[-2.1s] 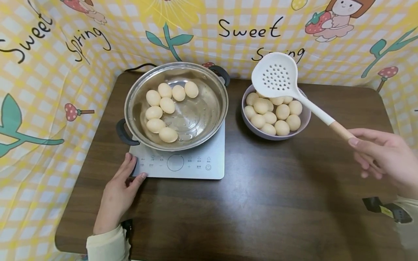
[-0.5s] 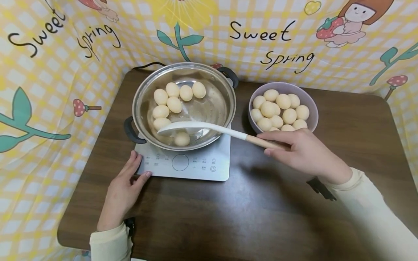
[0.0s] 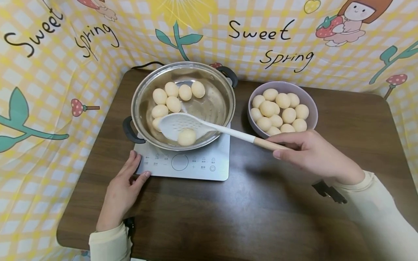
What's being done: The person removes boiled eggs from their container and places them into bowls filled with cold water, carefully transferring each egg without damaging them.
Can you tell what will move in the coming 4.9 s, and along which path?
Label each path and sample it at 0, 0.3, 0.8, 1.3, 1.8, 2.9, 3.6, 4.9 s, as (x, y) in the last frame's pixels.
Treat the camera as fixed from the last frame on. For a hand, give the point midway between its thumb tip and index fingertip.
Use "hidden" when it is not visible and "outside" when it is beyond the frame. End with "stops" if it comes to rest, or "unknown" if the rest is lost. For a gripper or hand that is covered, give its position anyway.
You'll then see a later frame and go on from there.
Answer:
white slotted spoon with wooden handle: (212, 126) (212, 129) (214, 127) (220, 125) (241, 117) (303, 114) (326, 110) (253, 102)
boiled egg: (187, 137) (184, 137) (185, 126) (190, 123) (211, 113) (277, 103) (287, 116) (287, 116)
right hand: (262, 149) (262, 151) (263, 149) (271, 147) (296, 146) (346, 158) (353, 159) (295, 144)

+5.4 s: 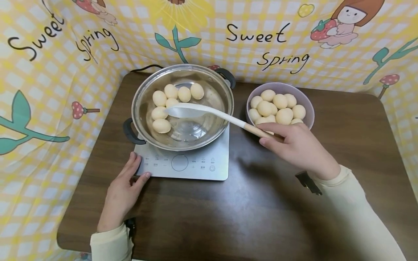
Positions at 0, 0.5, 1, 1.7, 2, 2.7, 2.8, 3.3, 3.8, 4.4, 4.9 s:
white slotted spoon with wooden handle: (216, 112) (200, 119) (199, 127) (203, 130) (206, 127) (233, 111) (238, 111) (256, 109) (278, 111) (306, 114) (328, 111)
boiled egg: (161, 126) (169, 132) (176, 140) (173, 131) (177, 127) (204, 106) (208, 105) (229, 98) (267, 97) (298, 100) (292, 103)
right hand: (250, 135) (236, 137) (245, 148) (248, 149) (252, 148) (283, 140) (287, 140) (307, 145) (322, 151) (342, 159) (345, 157)

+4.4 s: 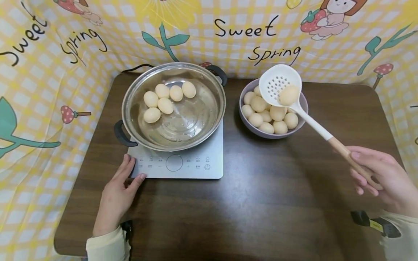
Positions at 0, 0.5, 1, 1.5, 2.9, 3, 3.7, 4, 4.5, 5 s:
white slotted spoon with wooden handle: (298, 109) (320, 104) (327, 94) (273, 93) (190, 99) (190, 102) (203, 119) (212, 123) (203, 129) (201, 129)
boiled egg: (165, 106) (165, 106) (165, 106) (165, 106) (169, 115) (171, 118) (177, 139) (183, 140) (172, 138) (168, 135)
boiled egg: (152, 115) (152, 115) (152, 115) (152, 115) (154, 124) (154, 127) (159, 138) (159, 134) (159, 116) (159, 116)
right hand: (335, 153) (338, 151) (346, 146) (308, 141) (229, 125) (230, 126) (248, 136) (258, 136) (252, 144) (250, 144)

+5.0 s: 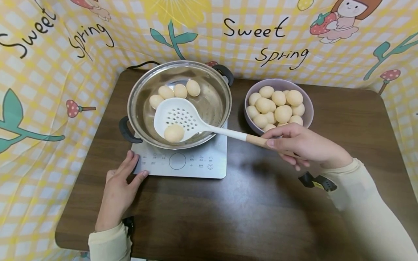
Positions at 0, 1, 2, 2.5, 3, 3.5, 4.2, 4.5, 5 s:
white slotted spoon with wooden handle: (208, 128) (224, 119) (279, 108) (308, 103) (315, 94) (318, 89) (262, 102) (239, 103) (214, 100)
boiled egg: (174, 133) (190, 117) (249, 96) (281, 87) (284, 84) (268, 93) stops
right hand: (256, 144) (275, 141) (330, 144) (347, 143) (336, 134) (338, 132) (302, 141) (278, 137) (246, 129)

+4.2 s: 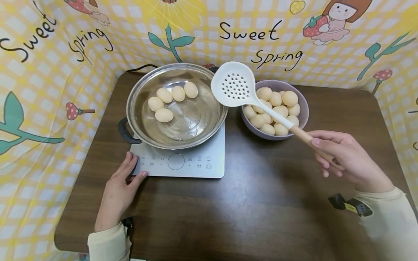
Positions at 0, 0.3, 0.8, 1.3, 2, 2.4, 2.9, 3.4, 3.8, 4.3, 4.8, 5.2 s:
white slotted spoon with wooden handle: (257, 102) (235, 104) (210, 101) (193, 114) (198, 130) (197, 129) (197, 127) (208, 122) (223, 118) (246, 115) (265, 112) (286, 112)
boiled egg: (164, 115) (164, 115) (164, 115) (164, 127) (176, 137) (175, 129) (176, 122) (188, 116) (203, 112) (228, 106) (247, 102) (267, 101)
right hand: (297, 139) (273, 136) (242, 129) (230, 133) (243, 146) (242, 146) (241, 143) (256, 141) (273, 141) (296, 145) (315, 145) (333, 148)

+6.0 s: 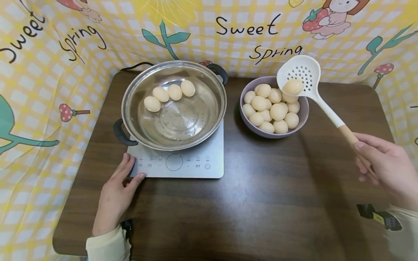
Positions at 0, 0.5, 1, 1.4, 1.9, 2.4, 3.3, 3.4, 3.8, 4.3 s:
white slotted spoon with wooden handle: (317, 98) (314, 94) (318, 90) (286, 92) (234, 90) (198, 90) (184, 114) (185, 117) (194, 129) (192, 132)
boiled egg: (293, 87) (273, 97) stops
boiled egg: (152, 104) (152, 104) (152, 104) (152, 104) (152, 104) (152, 104) (162, 131) (166, 134) (166, 138) (157, 131)
boiled egg: (161, 94) (161, 94) (161, 94) (161, 94) (161, 94) (161, 94) (156, 105) (156, 107) (156, 108) hidden
right hand: (340, 140) (339, 138) (345, 135) (325, 138) (271, 130) (228, 123) (219, 138) (224, 141) (236, 149) (237, 147)

